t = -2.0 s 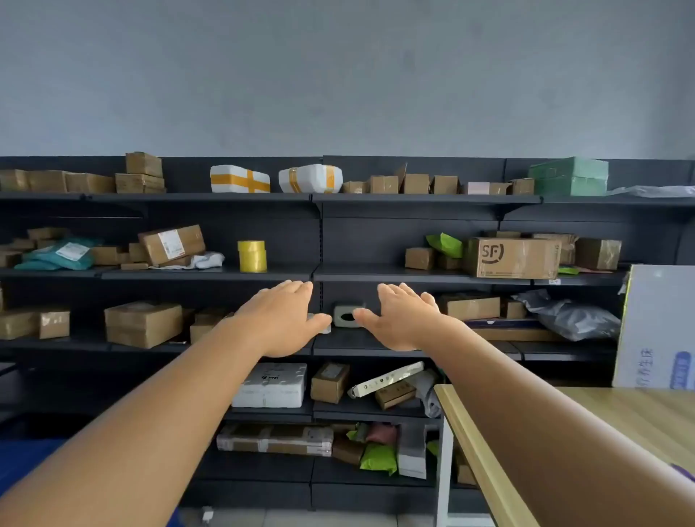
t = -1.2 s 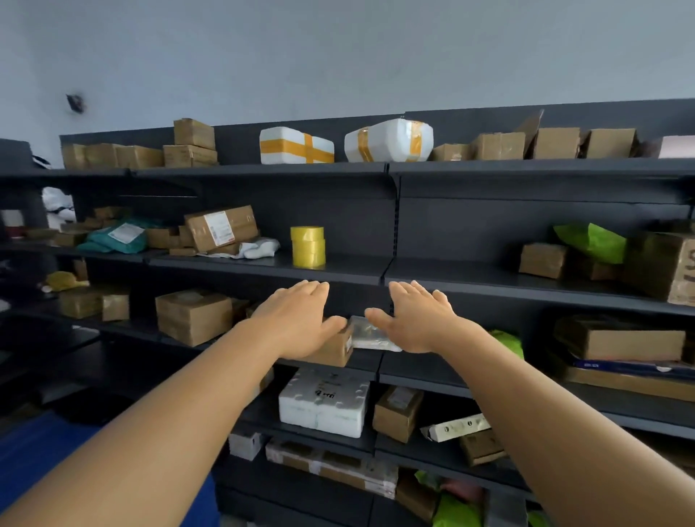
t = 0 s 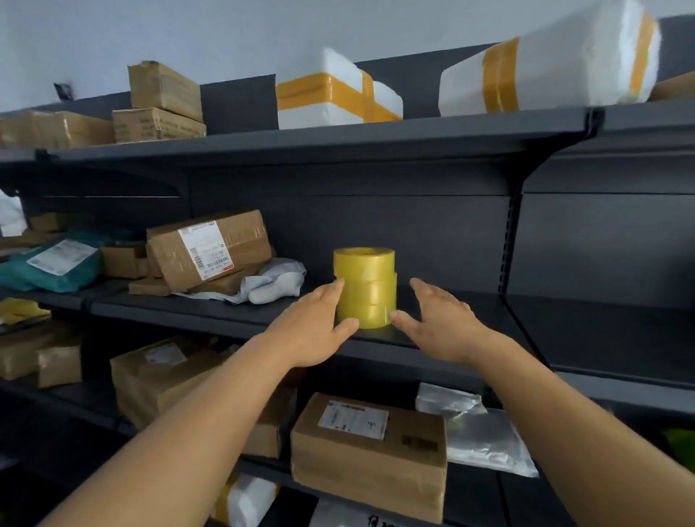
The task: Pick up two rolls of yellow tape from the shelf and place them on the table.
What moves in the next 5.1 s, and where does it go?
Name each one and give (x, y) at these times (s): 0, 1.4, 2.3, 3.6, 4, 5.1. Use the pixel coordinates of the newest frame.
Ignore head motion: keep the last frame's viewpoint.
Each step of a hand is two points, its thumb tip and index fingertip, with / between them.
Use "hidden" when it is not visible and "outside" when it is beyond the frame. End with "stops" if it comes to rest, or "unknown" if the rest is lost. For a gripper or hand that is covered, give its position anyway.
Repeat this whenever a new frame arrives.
yellow tape roll: (364, 263) (367, 253) outside hidden hidden hidden
stack of yellow tape rolls: (366, 303) (371, 301) (694, 511) hidden hidden hidden
left hand: (359, 317)/(343, 270) (376, 286)/(335, 230) outside/(615, 316) unknown
right hand: (388, 310)/(411, 275) (382, 237)/(411, 233) outside unknown

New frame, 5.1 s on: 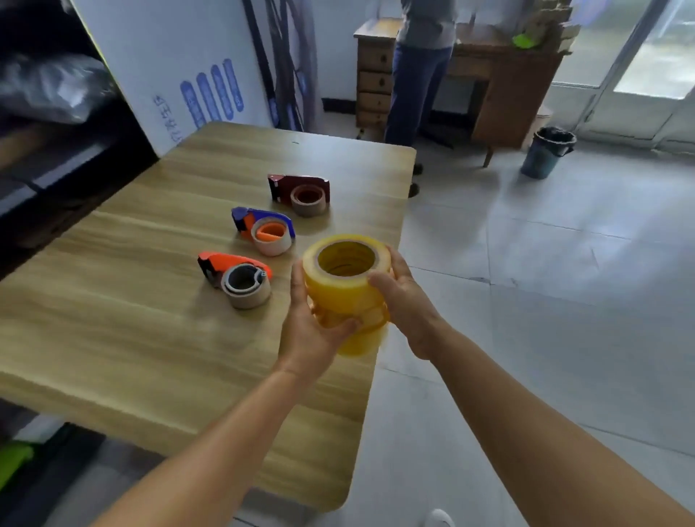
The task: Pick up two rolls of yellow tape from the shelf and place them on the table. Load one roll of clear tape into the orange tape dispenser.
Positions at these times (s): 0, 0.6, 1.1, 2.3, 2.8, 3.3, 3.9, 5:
yellow tape roll: (346, 269) (274, 290) (186, 306) (162, 320) stops
stack of yellow tape rolls: (355, 328) (307, 333) (230, 336) (205, 336) stops
orange tape dispenser: (233, 274) (233, 274) (233, 274) (233, 274) (234, 273) (253, 271) stops
nearly empty tape roll: (247, 287) (247, 287) (247, 287) (247, 287) (248, 284) (269, 288) (272, 284) (275, 274)
left hand: (363, 316)/(301, 252) (312, 323)/(227, 299) (231, 331)/(139, 323) (268, 280)/(216, 313) (239, 288)/(209, 295) (250, 292)/(247, 295) (261, 297)/(266, 302) (271, 282)/(256, 288)
right hand: (363, 271)/(369, 240) (288, 290)/(272, 259) (207, 301)/(190, 278) (238, 273)/(212, 257) (262, 258)/(242, 259) (272, 269)/(254, 266) (275, 259)/(277, 263) (283, 263)/(281, 262)

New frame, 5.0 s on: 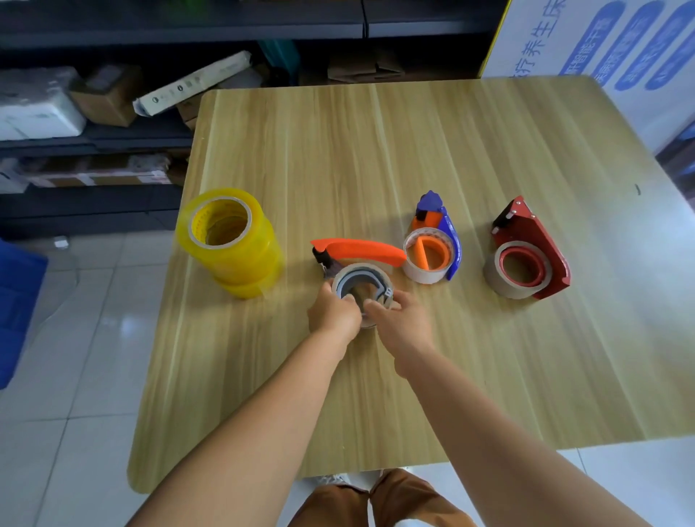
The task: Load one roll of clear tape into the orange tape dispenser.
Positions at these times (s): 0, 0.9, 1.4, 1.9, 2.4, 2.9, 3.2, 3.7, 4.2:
yellow tape roll: (221, 226) (221, 226) (221, 226) (221, 226) (221, 226) (221, 226) (221, 226) (222, 224) (246, 216)
nearly empty tape roll: (362, 291) (375, 289) (369, 285) (369, 271) (278, 310) (224, 333) (229, 328) stops
left hand: (348, 293)/(339, 278) (358, 266)/(364, 261) (338, 277)/(350, 262) (354, 256)/(358, 254) (242, 290)/(252, 285) (198, 324)/(188, 304) (202, 259)/(173, 247) (204, 232)/(166, 224) (223, 231)/(189, 205)
right hand: (367, 297)/(378, 290) (392, 278)/(387, 274) (379, 291)/(385, 279) (391, 262)/(383, 270) (299, 289)/(299, 289) (243, 318)/(247, 314) (239, 256)/(271, 227) (234, 234)/(269, 200) (273, 213)/(286, 198)

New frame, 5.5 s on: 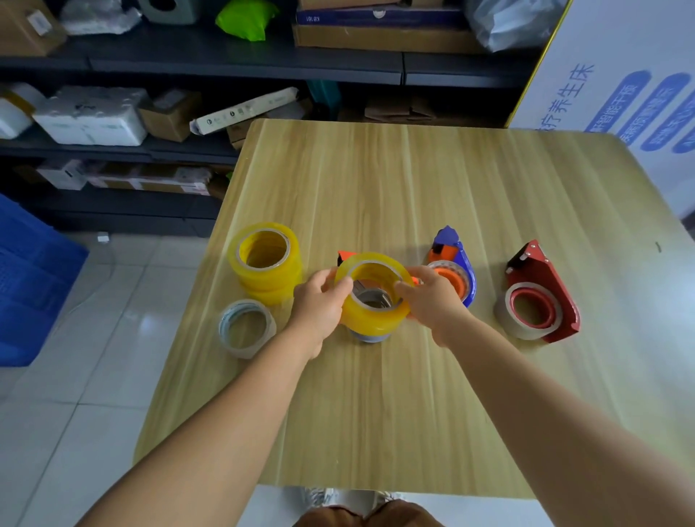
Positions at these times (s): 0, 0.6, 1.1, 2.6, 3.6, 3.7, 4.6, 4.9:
yellow tape roll: (374, 292) (377, 303) (368, 283) (376, 303) (380, 298) (379, 299) (369, 311) (372, 312)
orange tape dispenser: (367, 285) (367, 285) (367, 285) (367, 285) (369, 267) (370, 266) (357, 275) (357, 274)
left hand: (350, 274)/(341, 268) (350, 297)/(339, 273) (336, 267)/(340, 268) (343, 283)/(345, 319) (350, 274)/(348, 289) (349, 274)/(346, 287) (358, 299)/(339, 296) (353, 292)/(338, 288)
right hand: (395, 278)/(399, 266) (408, 291)/(408, 281) (379, 274)/(389, 243) (398, 277)/(403, 287) (400, 272)/(397, 265) (399, 271)/(397, 265) (375, 294)/(381, 276) (389, 291)/(385, 275)

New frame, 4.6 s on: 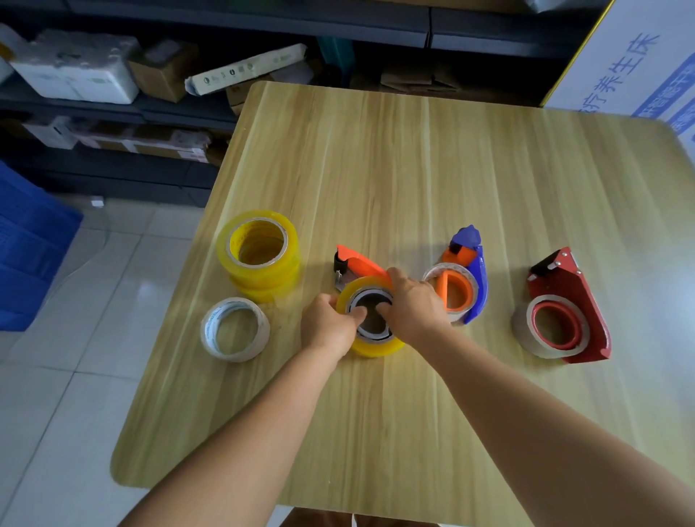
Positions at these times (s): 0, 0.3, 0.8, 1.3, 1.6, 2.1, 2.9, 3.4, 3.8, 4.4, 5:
yellow tape roll: (372, 316) (377, 319) (370, 337) (370, 321) (368, 313) (382, 308) (389, 316) (388, 326) (394, 327) (393, 328) (381, 328)
orange tape dispenser: (363, 279) (363, 278) (356, 295) (391, 279) (382, 269) (379, 273) (382, 276) (382, 278) (380, 281) stops
left hand: (362, 303)/(341, 297) (356, 297)/(340, 290) (343, 318)/(337, 310) (342, 307)/(335, 296) (356, 303)/(336, 292) (373, 291)/(354, 284) (363, 281)/(365, 285) (353, 277)/(361, 277) (368, 296)/(373, 285) (368, 316)/(367, 302) (353, 290)/(352, 294)
right hand: (380, 299)/(389, 277) (397, 296)/(393, 277) (379, 300)/(393, 307) (398, 259)/(392, 265) (355, 305)/(404, 260) (360, 321)/(391, 268) (370, 336)/(390, 281) (360, 334)/(394, 266) (368, 322)/(399, 267) (366, 325)/(395, 273) (358, 346)/(395, 277)

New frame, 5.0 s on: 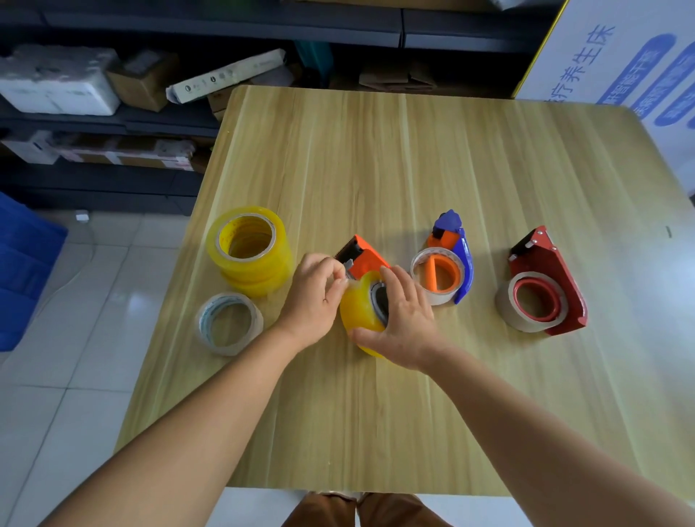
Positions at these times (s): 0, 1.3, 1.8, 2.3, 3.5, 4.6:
yellow tape roll: (370, 311) (367, 297) (364, 296) (366, 296) (362, 297) (363, 272)
orange tape dispenser: (363, 266) (353, 263) (350, 263) (345, 264) (357, 257) (351, 225)
left hand: (341, 276)/(341, 281) (349, 223)/(346, 231) (355, 230)/(353, 233) (352, 225)/(349, 228) (335, 173)/(329, 183) (303, 48)/(303, 74)
right hand: (349, 329)/(381, 263) (348, 315)/(370, 258) (348, 320)/(367, 263) (351, 321)/(366, 265) (327, 297)/(360, 288) (333, 300)/(370, 271)

